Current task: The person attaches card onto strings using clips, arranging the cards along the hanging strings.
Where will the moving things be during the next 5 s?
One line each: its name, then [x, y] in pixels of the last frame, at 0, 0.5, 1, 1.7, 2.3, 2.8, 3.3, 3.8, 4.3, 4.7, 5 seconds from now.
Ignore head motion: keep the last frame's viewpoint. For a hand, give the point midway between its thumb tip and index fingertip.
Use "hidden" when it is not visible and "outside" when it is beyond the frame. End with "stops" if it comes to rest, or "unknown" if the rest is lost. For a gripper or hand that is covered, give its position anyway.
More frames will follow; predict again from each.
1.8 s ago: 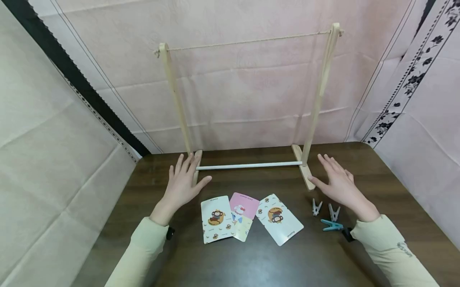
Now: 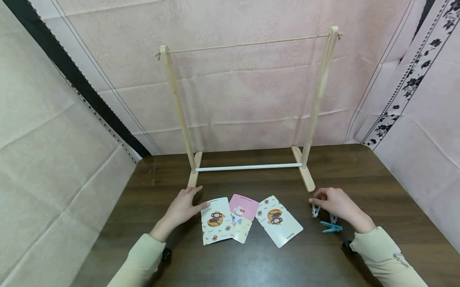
left hand: [203, 195] [204, 199] [205, 203] [205, 207] [206, 208] [206, 209] [206, 210] [204, 209] [204, 208] [204, 206] [203, 203]

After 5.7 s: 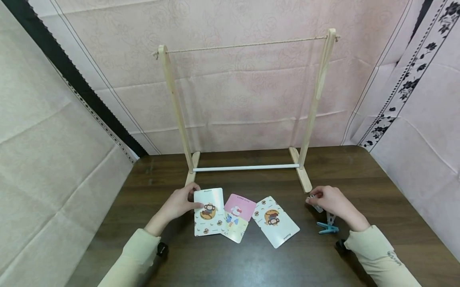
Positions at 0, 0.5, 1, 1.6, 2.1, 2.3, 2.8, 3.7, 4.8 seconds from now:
white monkey card: [209, 211] [207, 206] [205, 201] [204, 198] [202, 195] [201, 195] [199, 192] [194, 184] [190, 185]
gray clothespin: [316, 205] [315, 204] [314, 203] [313, 201] [311, 197] [311, 195] [310, 188] [309, 183] [305, 169]
left hand: [200, 198] [198, 192] [196, 185] [195, 182] [194, 180] [193, 179] [191, 176] [186, 169] [181, 167]
right hand: [307, 199] [306, 198] [305, 197] [306, 195] [304, 192] [303, 189] [304, 182] [302, 180] [302, 169]

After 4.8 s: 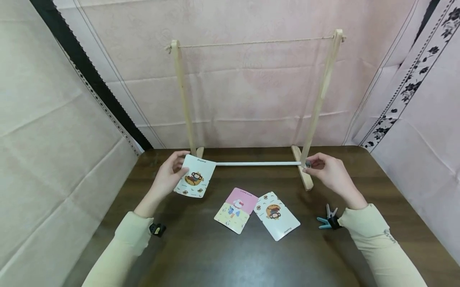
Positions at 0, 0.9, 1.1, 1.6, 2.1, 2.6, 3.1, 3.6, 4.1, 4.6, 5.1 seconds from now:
white monkey card: [195, 177] [199, 161] [200, 157] [200, 149] [202, 141] [204, 132] [209, 120] [208, 107] [208, 98] [207, 90] [206, 80]
gray clothespin: [308, 166] [309, 156] [310, 154] [306, 151] [311, 143] [319, 134] [323, 129] [321, 127] [316, 128] [313, 127] [311, 125]
left hand: [187, 160] [189, 146] [189, 142] [190, 134] [190, 126] [191, 117] [195, 103] [191, 89] [190, 81] [189, 75] [188, 68]
right hand: [304, 166] [306, 156] [307, 155] [304, 149] [308, 141] [316, 132] [320, 127] [318, 124] [315, 125] [311, 124] [309, 122]

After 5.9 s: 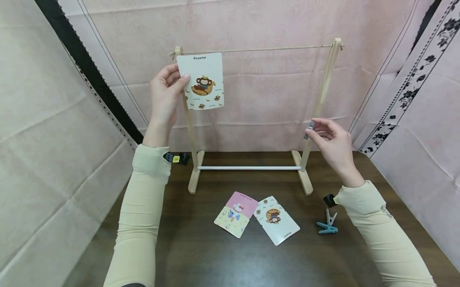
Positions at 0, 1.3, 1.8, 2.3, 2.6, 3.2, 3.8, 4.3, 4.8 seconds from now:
gray clothespin: [309, 129] [308, 131] [310, 133] [307, 134] [306, 134] [304, 121] [312, 99] [313, 82] [304, 72]
right hand: [307, 126] [306, 127] [308, 130] [304, 131] [303, 130] [302, 117] [309, 94] [313, 76] [306, 65]

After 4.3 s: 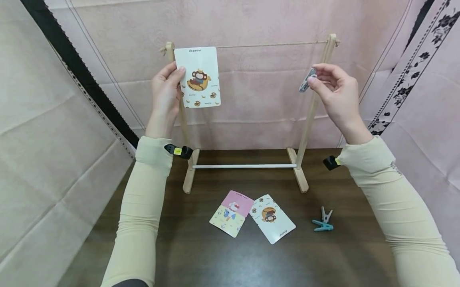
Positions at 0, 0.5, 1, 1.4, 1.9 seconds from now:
gray clothespin: [308, 80] [299, 69] [290, 52] [287, 40] [272, 20]
right hand: [308, 73] [301, 62] [292, 43] [290, 30] [279, 5]

